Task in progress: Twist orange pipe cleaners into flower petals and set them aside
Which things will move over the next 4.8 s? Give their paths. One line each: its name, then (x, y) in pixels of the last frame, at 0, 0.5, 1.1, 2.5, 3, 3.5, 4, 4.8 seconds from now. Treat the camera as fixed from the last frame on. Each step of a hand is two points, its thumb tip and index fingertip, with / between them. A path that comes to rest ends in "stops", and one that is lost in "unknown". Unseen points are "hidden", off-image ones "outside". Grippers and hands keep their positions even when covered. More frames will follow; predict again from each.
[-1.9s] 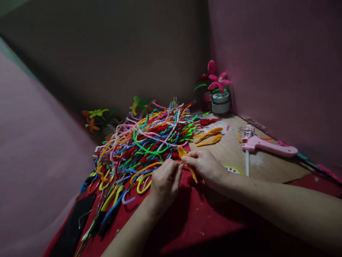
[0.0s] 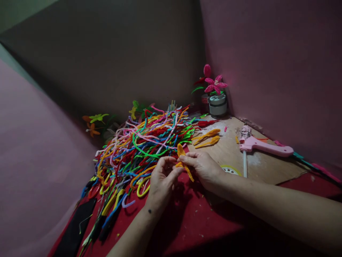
orange pipe cleaner petal: (183, 160) (180, 162) (176, 167) (182, 161) (182, 163) (182, 162) stops
left hand: (184, 167)/(178, 165) (176, 164)/(176, 161) (181, 169)/(183, 170) (178, 168)/(180, 170) (181, 172)/(183, 173) (176, 164)/(177, 168) (180, 170)/(184, 170) (180, 172)/(180, 178)
right hand: (179, 156)/(180, 162) (177, 167)/(178, 171) (183, 176)/(186, 181) (179, 166)/(180, 168) stops

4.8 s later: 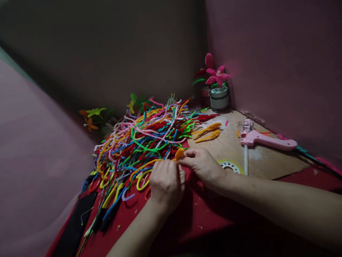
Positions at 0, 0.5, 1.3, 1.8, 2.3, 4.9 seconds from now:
orange pipe cleaner petal: (180, 155) (180, 155) (181, 154) (183, 151) (182, 152) (202, 135)
long orange pipe cleaner: (149, 163) (149, 163) (149, 163) (149, 163) (149, 163) (163, 163)
left hand: (180, 166)/(179, 172) (178, 161)/(186, 166) (178, 163)/(184, 169) (183, 166)/(184, 172) (183, 164)/(184, 169) (168, 161)/(169, 165)
right hand: (178, 159)/(180, 162) (179, 159)/(180, 162) (179, 156)/(180, 158) (181, 157)/(179, 157) (180, 158)/(179, 158) (157, 227)/(157, 239)

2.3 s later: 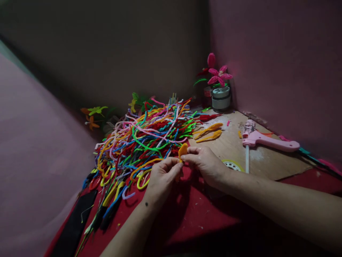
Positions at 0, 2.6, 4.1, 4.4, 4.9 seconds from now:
orange pipe cleaner petal: (183, 152) (206, 133) stops
long orange pipe cleaner: (150, 161) (164, 163) (168, 150) (171, 146) (172, 146)
left hand: (184, 163)/(185, 168) (168, 161)/(170, 164) (160, 160)/(163, 162) (152, 160)/(156, 164) (156, 161)/(158, 167)
right hand: (180, 158)/(180, 158) (157, 226)/(157, 238) (209, 103)/(207, 106) (214, 101)/(212, 102) (218, 96)/(218, 98)

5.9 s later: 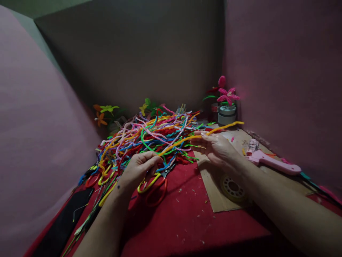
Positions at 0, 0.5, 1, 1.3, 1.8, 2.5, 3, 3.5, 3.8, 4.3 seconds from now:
long orange pipe cleaner: (177, 143) (178, 152) (177, 163) (174, 165) (174, 160) (172, 159) stops
left hand: (161, 158)/(160, 167) (173, 160)/(173, 149) (179, 161)/(179, 165) (184, 167)/(182, 166) (181, 164)/(183, 162) (178, 160)/(178, 166) (176, 160)/(177, 163) (173, 159)/(172, 166) (173, 158)/(173, 164) (177, 161)/(174, 171)
right hand: (202, 135)/(199, 133) (187, 150)/(184, 154) (185, 153)/(182, 154) (180, 161)/(180, 169) (178, 167)/(180, 178) (180, 165)/(179, 173) (180, 171)/(179, 171) (178, 174)/(178, 177) (178, 175)/(177, 175) (178, 171)/(179, 174)

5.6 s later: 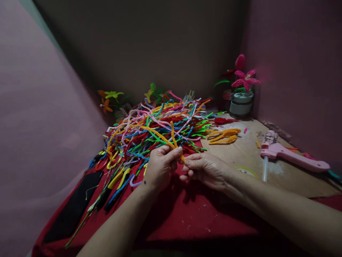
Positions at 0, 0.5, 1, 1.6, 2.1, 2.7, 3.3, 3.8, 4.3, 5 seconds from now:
long orange pipe cleaner: (176, 149) (179, 152) (182, 154) (182, 153) (185, 154) (179, 156) (181, 159) (183, 151) (186, 149) (183, 155)
left hand: (183, 148)/(175, 156) (184, 148)/(180, 153) (187, 151)/(182, 156) (186, 150)/(182, 156) (183, 156)/(187, 154) (186, 163)/(181, 168) (181, 159)/(183, 156) (187, 158)/(183, 166) (182, 157)/(186, 156) (180, 157)/(179, 163)
right hand: (184, 163)/(186, 164) (184, 163)/(187, 167) (186, 161)/(188, 163) (186, 162)/(189, 165) (189, 161)/(191, 163) (192, 164)/(188, 169) (190, 156)/(188, 161) (193, 164)/(188, 169) (189, 156)/(187, 161) (189, 157)/(187, 158)

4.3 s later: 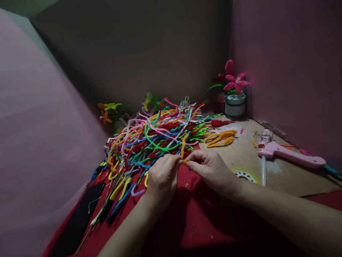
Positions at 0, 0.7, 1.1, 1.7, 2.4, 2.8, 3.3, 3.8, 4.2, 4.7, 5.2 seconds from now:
long orange pipe cleaner: (183, 155) (181, 160) (180, 162) (179, 165) (190, 178) (186, 181) (189, 183) (189, 166) (190, 165) (191, 162) (191, 160)
left hand: (180, 163)/(183, 162) (177, 163)/(178, 169) (179, 164)/(178, 170) (177, 166)/(175, 173) (185, 172)/(183, 177) (185, 168)/(184, 172) (186, 166)/(185, 170) (188, 164)/(186, 165) (193, 168)/(191, 173) (197, 172)/(192, 179) (195, 167)/(190, 176)
right hand: (187, 162)/(185, 167) (187, 162)/(184, 164) (187, 163)/(182, 162) (188, 165)/(183, 167) (185, 176)/(191, 182) (183, 173)/(189, 180) (183, 176)/(186, 182) (185, 161)/(190, 166) (184, 161)/(191, 166) (191, 158)/(194, 158) (188, 159)/(190, 162)

